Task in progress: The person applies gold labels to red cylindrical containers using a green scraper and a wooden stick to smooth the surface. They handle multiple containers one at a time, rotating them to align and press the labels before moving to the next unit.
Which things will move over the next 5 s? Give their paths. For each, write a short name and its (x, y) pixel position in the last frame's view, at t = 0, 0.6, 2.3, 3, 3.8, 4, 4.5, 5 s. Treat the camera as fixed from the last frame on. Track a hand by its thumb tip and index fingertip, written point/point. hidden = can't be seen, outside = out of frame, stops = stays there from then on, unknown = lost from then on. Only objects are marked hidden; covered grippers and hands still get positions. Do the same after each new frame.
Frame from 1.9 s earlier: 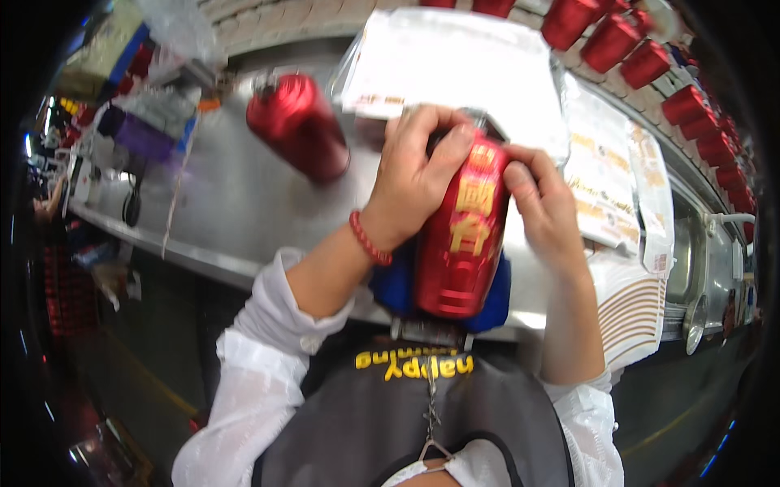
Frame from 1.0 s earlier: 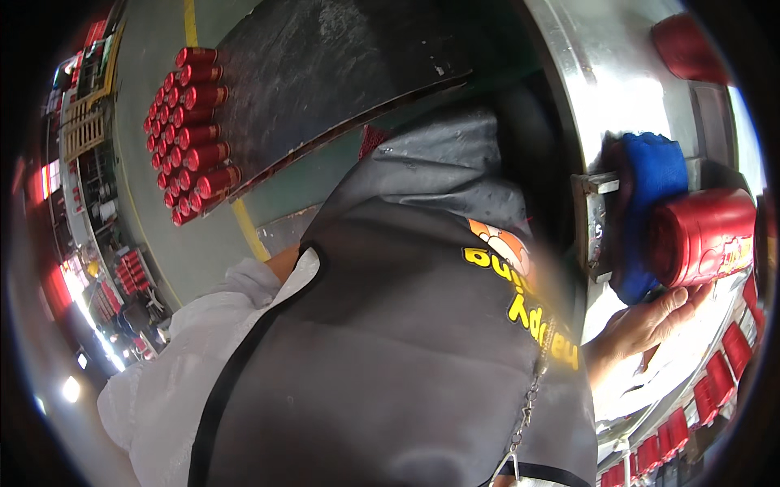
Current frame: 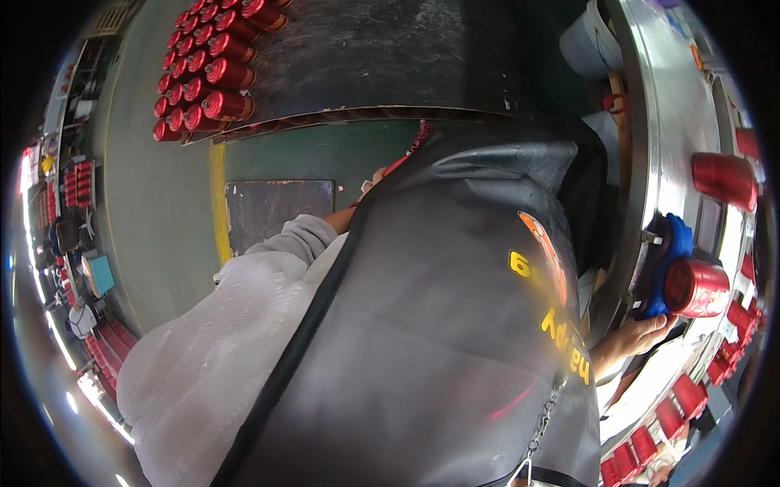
green scraper with black grip: hidden hidden hidden hidden (715, 309) (719, 319) (700, 338) (716, 304)
left hand: (384, 197)/(381, 193) (410, 184)/(405, 177) (720, 278)/(714, 259) (718, 281)/(715, 261) (704, 298)/(706, 296) (700, 297)/(704, 301) (707, 299)/(709, 306) (716, 268)/(721, 255)
right hand: (667, 317)/(677, 311) (671, 307)/(680, 305) (688, 313)/(686, 311) (687, 305)/(689, 310) (711, 319)/(720, 319) (726, 313)/(724, 316) (709, 332)/(705, 336) (720, 300)/(722, 302)

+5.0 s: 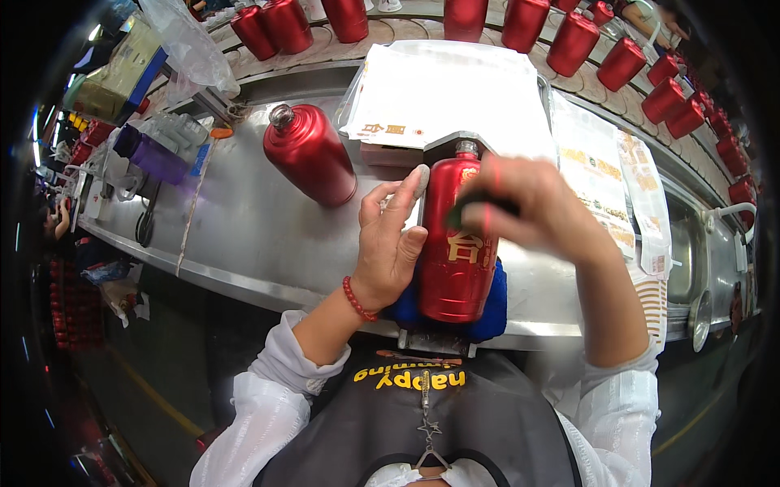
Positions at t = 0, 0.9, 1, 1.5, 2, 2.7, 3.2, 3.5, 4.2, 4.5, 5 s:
green scraper with black grip: (478, 209) (522, 238) (477, 289) (464, 256) hidden hidden hidden hidden hidden hidden (558, 258)
gold dragon label with green emblem: hidden hidden hidden hidden (596, 164) (609, 154) (552, 230) (464, 290) (462, 278) stops
left hand: (424, 227)/(414, 171) (453, 327)/(462, 262) (447, 311)/(428, 233) (448, 305)/(413, 222) (445, 309)/(403, 227) (433, 301)/(414, 218) (493, 241)/(496, 223) (431, 284)/(420, 290) (425, 266)/(416, 274) (427, 265)/(414, 275) (422, 260)/(408, 233)
right hand: (470, 200)/(475, 186) (496, 241)/(507, 229) (477, 282)/(481, 267) (479, 280)/(484, 270) (613, 175)/(620, 178) (620, 128)/(628, 131) (632, 243)/(652, 230) (536, 289)/(546, 290) (516, 278)/(524, 285) (515, 277)/(520, 284) (547, 262)/(550, 234)

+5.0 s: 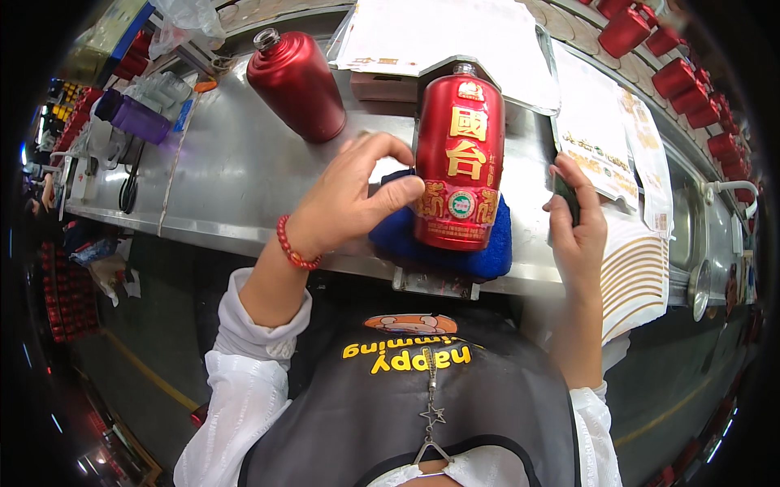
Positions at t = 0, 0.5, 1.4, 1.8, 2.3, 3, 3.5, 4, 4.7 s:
green scraper with black grip: (565, 195) (486, 229) (534, 219) (515, 214) (489, 209) (471, 240) (515, 213) (510, 228) (505, 233)
gold dragon label with green emblem: (461, 205) (461, 205) (469, 202) (443, 199) (428, 196) (454, 199) (467, 197) stops
left hand: (419, 184)/(402, 160) (443, 203)/(415, 133) (458, 240)/(437, 152) (458, 247)/(415, 151) (451, 248)/(402, 156) (451, 239)/(416, 147) (443, 202)/(408, 131) (418, 190)/(422, 172) (438, 208)/(424, 195)
right hand: (553, 198)/(556, 168) (487, 228)/(493, 212) (522, 218)/(522, 185) (540, 232)/(543, 189) (506, 189)/(509, 170) (482, 248)/(487, 225) (526, 194)/(522, 182) (519, 213)/(517, 191) (513, 213)/(511, 193)

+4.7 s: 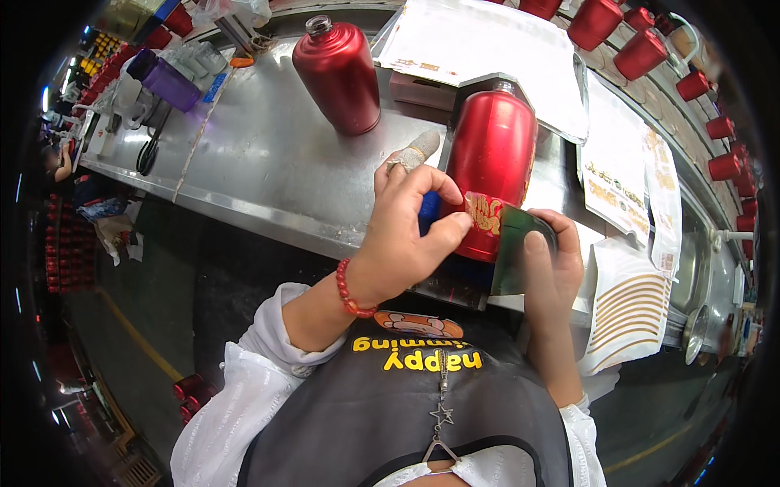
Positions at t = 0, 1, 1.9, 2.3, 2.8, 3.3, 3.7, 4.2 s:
left hand: (461, 216)/(449, 202) (461, 217)/(446, 206) (415, 207)/(443, 206) (431, 210)/(445, 212) (423, 207)/(445, 209) (425, 209)/(446, 212) (447, 223)/(442, 189) (439, 209)/(436, 172)

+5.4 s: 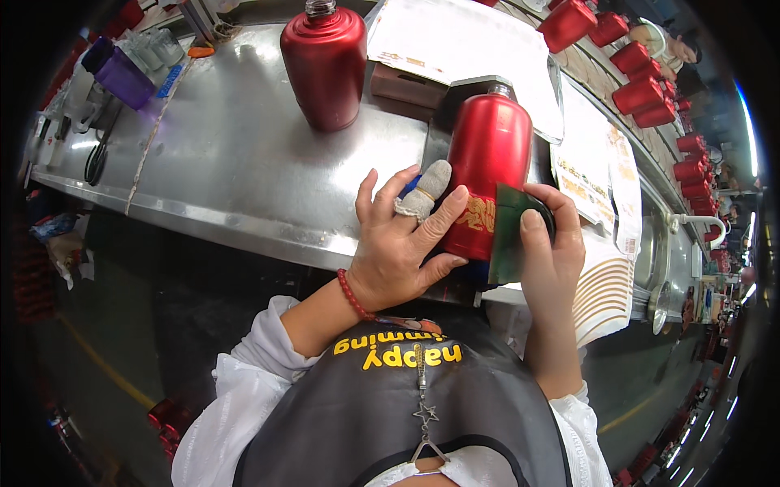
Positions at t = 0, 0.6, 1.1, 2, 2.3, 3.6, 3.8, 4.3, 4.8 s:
red bottle with gold characters: (486, 173) (488, 154) (486, 174) (495, 173) (501, 174) (478, 175) (484, 176) (482, 175) (472, 173)
green scraper with black grip: (518, 231) (444, 181) (546, 229) (518, 239) (525, 233) (526, 218) (503, 261) (516, 235) hidden
gold dragon label with green emblem: (478, 213) (480, 212) (481, 212) (479, 216) (478, 218) (440, 204) (462, 209) (466, 205) (444, 191)
left hand: (468, 262)/(459, 187) (456, 260)/(433, 173) (467, 252)/(440, 157) (472, 283)/(502, 245) (494, 235)/(514, 189) (450, 253)/(424, 154) (459, 252)/(437, 152) (475, 258)/(436, 151) (449, 245)/(429, 160)
right hand: (527, 215)/(525, 190) (455, 184)/(461, 167) (548, 207)/(547, 195) (530, 223)/(524, 212) (534, 219)/(528, 208) (522, 203)/(518, 195) (500, 252)/(518, 232) (527, 208)/(524, 197) (556, 247)/(556, 217)

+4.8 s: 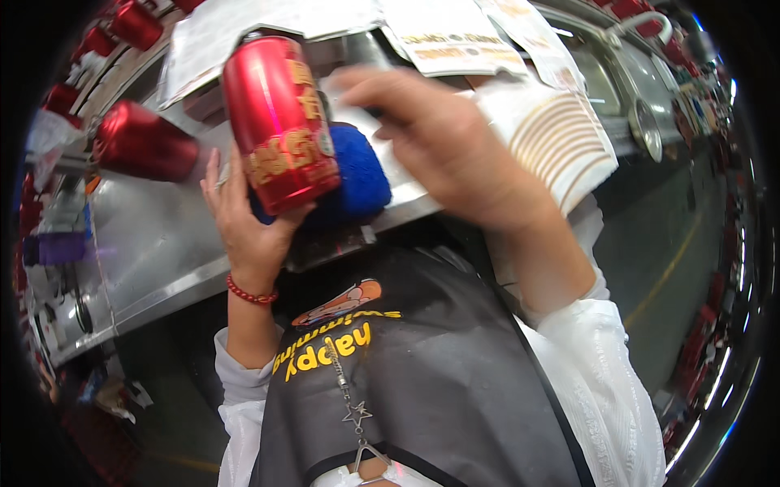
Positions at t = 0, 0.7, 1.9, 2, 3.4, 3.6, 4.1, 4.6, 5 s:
gold dragon label with green emblem: (290, 153) (272, 142) (296, 148) stops
thin curved gold strip: hidden (578, 187) (588, 185) (591, 183) (320, 193) (317, 190) (318, 191) (327, 187) (326, 188)
left hand: (318, 200)/(248, 142) (294, 194)/(228, 146) (543, 232)/(539, 232) (540, 233)/(537, 233) (289, 204)/(289, 204) (285, 201)/(284, 203) (277, 197)/(275, 198) (298, 188)/(262, 185) (294, 190)/(262, 183)
right hand: (409, 129)/(364, 100) (580, 220)/(572, 203) (559, 230)/(558, 220) (557, 231)/(561, 222) (353, 194)/(365, 185) (345, 184)/(358, 175) stops

